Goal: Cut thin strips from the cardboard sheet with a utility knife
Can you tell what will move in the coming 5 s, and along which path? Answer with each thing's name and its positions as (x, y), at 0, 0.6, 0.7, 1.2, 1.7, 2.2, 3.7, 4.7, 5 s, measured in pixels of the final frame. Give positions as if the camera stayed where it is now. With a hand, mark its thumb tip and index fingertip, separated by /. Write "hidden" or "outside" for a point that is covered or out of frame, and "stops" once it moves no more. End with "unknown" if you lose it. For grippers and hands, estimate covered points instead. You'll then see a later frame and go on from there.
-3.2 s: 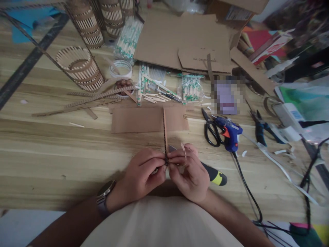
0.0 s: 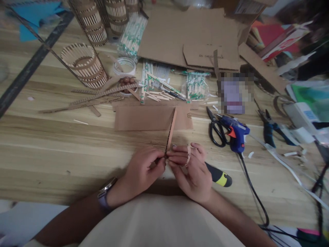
left hand: (162, 156)/(166, 163) (166, 156)/(168, 161) (164, 155)/(168, 159) (163, 156)/(165, 163) (162, 157)/(165, 165) (164, 157)/(169, 161) (162, 159)/(162, 170) (162, 158)/(164, 166) (164, 158)/(165, 166)

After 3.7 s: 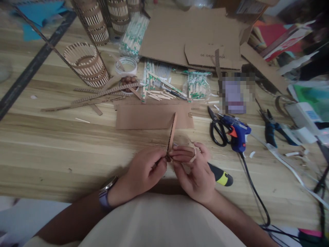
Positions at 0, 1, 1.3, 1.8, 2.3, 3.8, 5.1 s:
thin cardboard strip: (172, 137) (176, 137) (174, 137) (161, 138) (161, 138) (164, 136) (164, 139)
black and yellow utility knife: (215, 173) (215, 173) (215, 173) (201, 163) (202, 162) (196, 163) (195, 167)
left hand: (163, 157)/(163, 169) (163, 156)/(165, 165) (165, 156)/(166, 165) (155, 139)/(158, 150) (155, 139)/(158, 149) (160, 145)/(156, 158) (161, 148)/(158, 160)
right hand: (177, 159)/(172, 163) (178, 158)/(174, 163) (178, 158)/(175, 162) (180, 156)/(184, 151) (189, 153)/(190, 148) (173, 159)/(162, 144) (175, 162)/(163, 146)

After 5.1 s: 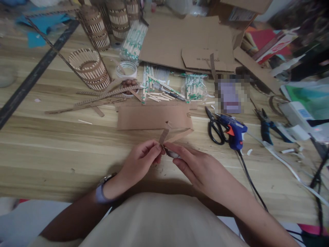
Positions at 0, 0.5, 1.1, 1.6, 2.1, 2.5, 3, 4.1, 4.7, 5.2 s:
thin cardboard strip: (164, 137) (168, 139) (173, 142) (175, 140) (175, 138) (176, 138) (177, 136) stops
black and yellow utility knife: (194, 163) (195, 165) (195, 168) (196, 168) (196, 167) (196, 169) (201, 163) (214, 164) stops
left hand: (161, 146)/(158, 158) (162, 149)/(159, 162) (162, 150)/(164, 158) (164, 151)/(165, 161) (164, 152)/(163, 162) (165, 153)/(166, 161) (163, 154)/(165, 160) (167, 156)/(168, 160) stops
right hand: (175, 159)/(164, 144) (175, 160)/(163, 146) (177, 163)/(165, 148) (176, 162)/(165, 150) (179, 161)/(165, 146) (178, 164)/(165, 149) (185, 158)/(185, 156) (174, 158)/(172, 151) stops

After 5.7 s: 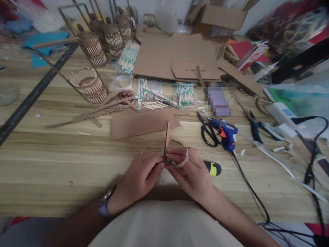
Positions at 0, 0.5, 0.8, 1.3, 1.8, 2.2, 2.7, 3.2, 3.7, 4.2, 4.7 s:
thin cardboard strip: (167, 141) (166, 142) (165, 143) (162, 144) (159, 144) (158, 145) (157, 145) (156, 147) (158, 149) (157, 151) (161, 146)
left hand: (162, 162)/(164, 167) (162, 163)/(165, 167) (162, 163)/(165, 167) (163, 164)/(165, 168) (163, 164)/(166, 167) (164, 165)/(165, 169) (164, 165)/(166, 168) (164, 167)/(166, 169) (165, 168)/(168, 171) (165, 169)/(169, 171) (169, 171)/(167, 168)
right hand: (169, 164)/(166, 158) (169, 164)/(166, 158) (169, 164)/(166, 159) (169, 165)/(165, 160) (171, 162)/(165, 162) (172, 163)/(166, 163) (173, 165)/(166, 164) (172, 164)/(167, 166) stops

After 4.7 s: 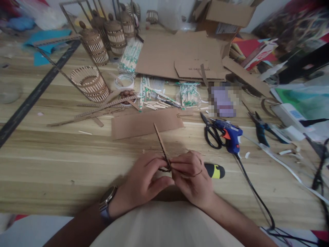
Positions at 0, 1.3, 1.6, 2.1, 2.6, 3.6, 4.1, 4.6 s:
thin cardboard strip: (163, 148) (169, 146) (163, 138) (171, 153) (206, 107) (163, 120) (156, 123) (156, 123)
left hand: (171, 174)/(169, 170) (164, 164)/(166, 169) (141, 146)/(141, 159) (145, 148)/(146, 154) (150, 143)/(148, 141) (164, 152)/(165, 151) (161, 146)/(158, 154) (223, 191)/(217, 210)
right hand: (175, 166)/(172, 169) (174, 165)/(172, 164) (187, 155)/(186, 145) (213, 149)/(211, 148) (199, 144)/(198, 137) (176, 140)/(176, 143) (176, 142)/(175, 145) unknown

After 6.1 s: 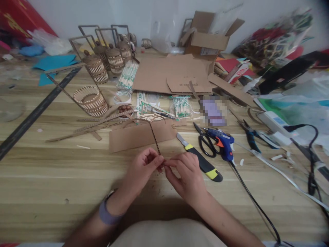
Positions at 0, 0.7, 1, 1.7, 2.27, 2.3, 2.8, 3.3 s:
thin cardboard strip: (155, 139) (151, 142) (148, 140) (132, 148) (104, 170) (104, 170) (116, 176) (117, 174)
black scissors: (205, 140) (205, 140) (205, 140) (205, 142) (167, 176) stops
left hand: (165, 156)/(159, 162) (167, 159)/(158, 161) (169, 163)/(162, 159) (162, 157)/(153, 153) (151, 154)/(144, 153) (151, 154)/(145, 153) (154, 157)/(152, 156) (155, 158)/(153, 157)
right hand: (167, 164)/(165, 167) (171, 163)/(168, 166) (181, 166)/(173, 161) (205, 152)/(203, 138) (178, 177)/(157, 174) (178, 175)/(157, 174) (173, 170)/(157, 173) (170, 168)/(158, 176)

